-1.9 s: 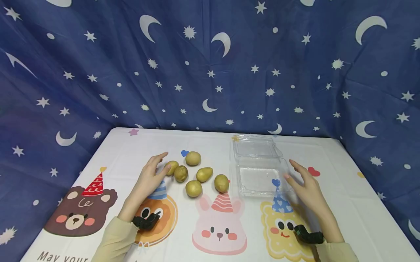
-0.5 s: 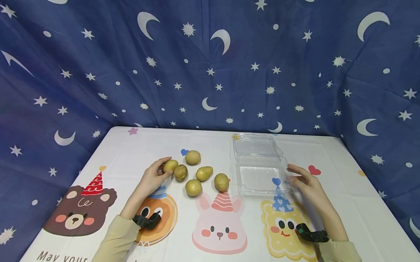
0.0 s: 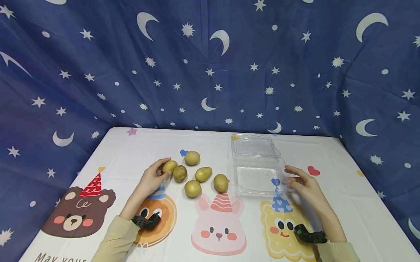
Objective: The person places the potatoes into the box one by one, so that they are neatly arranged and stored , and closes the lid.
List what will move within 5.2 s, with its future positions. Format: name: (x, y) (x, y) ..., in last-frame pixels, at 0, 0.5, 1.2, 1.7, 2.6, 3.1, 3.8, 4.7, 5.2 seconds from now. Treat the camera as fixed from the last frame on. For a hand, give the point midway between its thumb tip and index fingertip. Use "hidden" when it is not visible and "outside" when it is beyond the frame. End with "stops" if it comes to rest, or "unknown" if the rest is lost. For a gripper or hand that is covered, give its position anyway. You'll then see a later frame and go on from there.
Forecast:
light yellow potato: (170, 167) (170, 167) (168, 167) (169, 166) (172, 163) (179, 162) (194, 158) (211, 157) (223, 158)
left hand: (170, 165) (169, 165) (167, 164) (168, 163) (172, 162) (178, 159) (194, 156) (211, 157) (223, 157)

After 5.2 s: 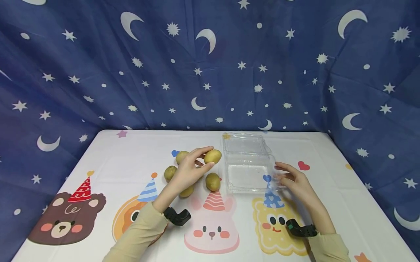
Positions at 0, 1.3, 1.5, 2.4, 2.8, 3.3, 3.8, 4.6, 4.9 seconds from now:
light yellow potato: (213, 156) (244, 157) (249, 157) (262, 162) (263, 165) (263, 168) stops
left hand: (213, 156) (245, 156) (250, 155) (263, 161) (264, 164) (264, 167) (265, 167) (262, 165) (260, 164)

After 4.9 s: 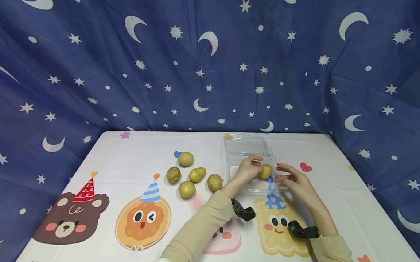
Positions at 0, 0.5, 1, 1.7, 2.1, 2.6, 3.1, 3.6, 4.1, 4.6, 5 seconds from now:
left hand: (262, 165) (264, 164) (265, 163) (256, 165) (250, 166) (240, 166) (225, 167) (208, 166) (195, 165) (185, 160) (178, 158)

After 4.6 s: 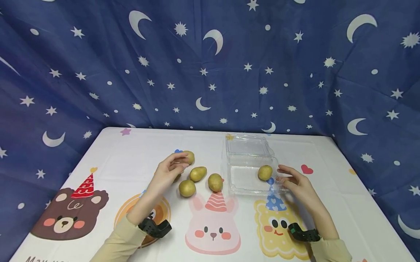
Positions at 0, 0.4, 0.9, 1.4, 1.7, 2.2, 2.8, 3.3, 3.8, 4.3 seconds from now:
left hand: (186, 159) (180, 157) (171, 156) (167, 159) (169, 162) (174, 167) (176, 170) stops

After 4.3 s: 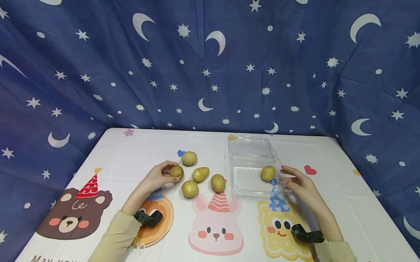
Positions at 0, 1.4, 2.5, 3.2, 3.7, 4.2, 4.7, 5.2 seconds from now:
darker brownish potato: (177, 173) (177, 170) (184, 168) (195, 164) (206, 162) (215, 163) (224, 162) (233, 162)
left hand: (179, 171) (180, 168) (186, 166) (197, 162) (208, 161) (217, 162) (226, 161) (234, 161)

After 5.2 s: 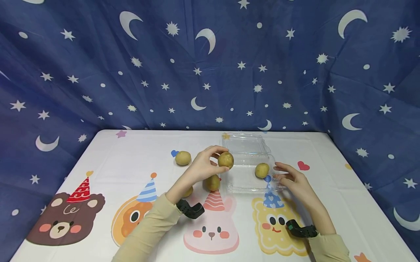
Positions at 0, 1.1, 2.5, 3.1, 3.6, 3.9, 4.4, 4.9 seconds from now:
darker brownish potato: (226, 161) (243, 164) (251, 167) stops
left hand: (228, 160) (245, 163) (254, 166) (254, 166) (252, 168) (251, 167) (251, 166) (252, 162)

